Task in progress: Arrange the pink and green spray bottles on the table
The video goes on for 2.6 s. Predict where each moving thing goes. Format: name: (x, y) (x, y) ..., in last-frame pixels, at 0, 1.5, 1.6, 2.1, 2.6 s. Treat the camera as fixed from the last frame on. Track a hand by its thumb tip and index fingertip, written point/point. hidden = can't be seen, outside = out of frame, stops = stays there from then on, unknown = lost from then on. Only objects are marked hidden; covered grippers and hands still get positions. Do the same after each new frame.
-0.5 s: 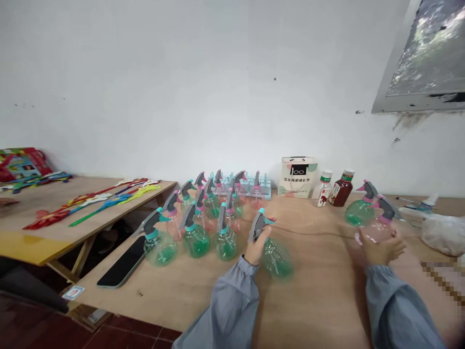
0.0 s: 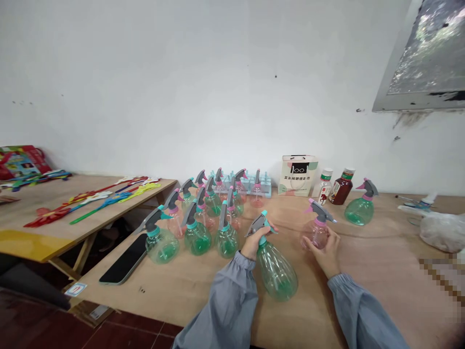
green spray bottle with teal trigger: (274, 264) (270, 255) (267, 249) (263, 239) (259, 202)
left hand: (270, 226)/(272, 226) (266, 219)/(270, 230) (270, 219)/(271, 221) (277, 233)/(258, 216) (268, 207)/(255, 197)

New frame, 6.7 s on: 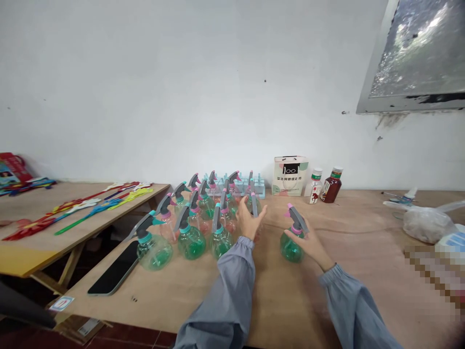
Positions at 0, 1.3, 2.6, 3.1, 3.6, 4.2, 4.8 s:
pink spray bottle: (254, 219) (254, 224) (254, 224) (255, 224) (255, 224) (256, 223) (265, 227)
green spray bottle with pink trigger: (293, 240) (281, 265) (275, 257) (300, 237) (329, 229) (336, 216) (337, 206)
left hand: (265, 207)/(249, 196) (260, 234)/(244, 220) (261, 233)/(245, 220) (261, 233)/(245, 220) (261, 234)/(245, 220) (262, 235)/(246, 220) (272, 243)/(256, 223)
right hand: (286, 230)/(293, 211) (285, 234)/(280, 229) (281, 230)/(278, 227) (303, 217)/(302, 212) (326, 209)/(328, 208) (330, 217)/(346, 213) (320, 216)/(336, 210)

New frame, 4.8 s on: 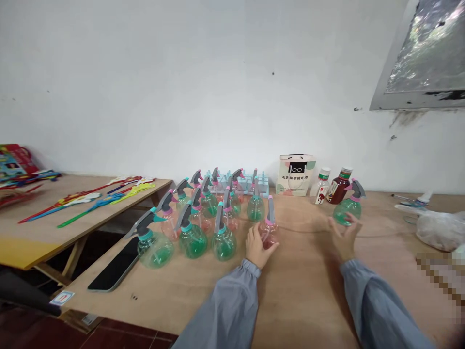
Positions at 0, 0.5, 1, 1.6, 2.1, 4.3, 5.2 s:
green spray bottle with teal trigger: (255, 205) (255, 205) (253, 204) (262, 222) (260, 222) (262, 222) (294, 247)
pink spray bottle: (269, 228) (290, 250) (285, 255) (280, 272) hidden (374, 226) (374, 226)
left hand: (276, 244)/(260, 223) (275, 231)/(266, 217) (262, 210)/(249, 199) (268, 236)/(256, 218) (269, 232)/(254, 217) (270, 232)/(254, 216) (267, 189)/(261, 183)
right hand: (327, 218)/(344, 212) (282, 233)/(283, 217) (283, 229)/(276, 224) (279, 235)/(270, 233) unknown

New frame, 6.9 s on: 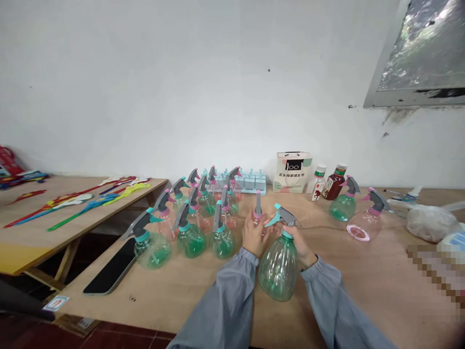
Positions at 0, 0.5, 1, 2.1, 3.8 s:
green spray bottle with teal trigger: (279, 261) (278, 257) (343, 252) (397, 248) (397, 248)
pink spray bottle: (257, 220) (257, 220) (258, 220) (266, 224) (281, 256)
green spray bottle with teal trigger: (222, 239) (222, 239) (222, 239) (222, 239) (240, 235)
left hand: (267, 229)/(266, 216) (267, 229)/(265, 216) (266, 229)/(265, 215) (275, 241)/(276, 224) (247, 234)/(237, 223)
right hand: (281, 224)/(268, 223) (284, 223)/(275, 223) (350, 230)/(347, 223) unknown

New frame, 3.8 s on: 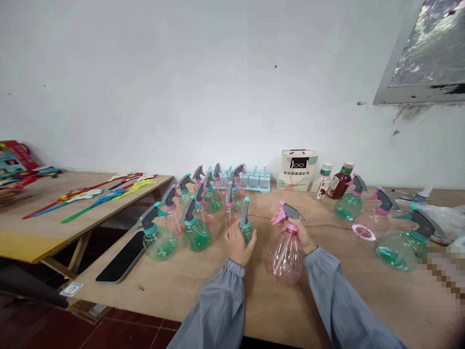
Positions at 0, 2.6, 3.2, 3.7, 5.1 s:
pink spray bottle: (286, 252) (430, 287) stops
green spray bottle with teal trigger: (244, 231) (254, 236) (273, 245) (274, 252) (272, 245)
left hand: (251, 230)/(241, 220) (254, 239)/(243, 219) (235, 218)/(217, 208) (240, 215)/(225, 206) (245, 218)/(232, 207)
right hand: (286, 217)/(277, 218) (346, 276)/(348, 257) (268, 232)/(271, 215) (273, 224)/(267, 219) (275, 215)/(270, 215)

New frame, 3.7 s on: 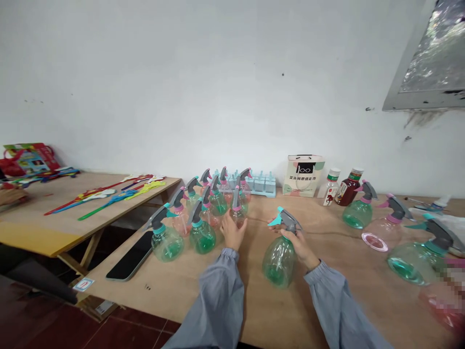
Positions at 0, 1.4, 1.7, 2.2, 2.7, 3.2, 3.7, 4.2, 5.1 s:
green spray bottle with teal trigger: (280, 257) (277, 249) (278, 251) (306, 229) (322, 221) (332, 214) (331, 207) stops
pink spray bottle: (236, 215) (241, 216) (242, 216) (242, 217) (243, 216) (243, 215) (257, 224) (284, 240) (288, 254)
green spray bottle with teal trigger: (241, 203) (241, 203) (241, 203) (241, 203) (241, 203) (241, 203) (241, 203) (240, 201) (252, 218)
right hand: (279, 228)/(272, 223) (281, 220)/(276, 220) (280, 220)/(274, 218) (306, 211)/(305, 210) unknown

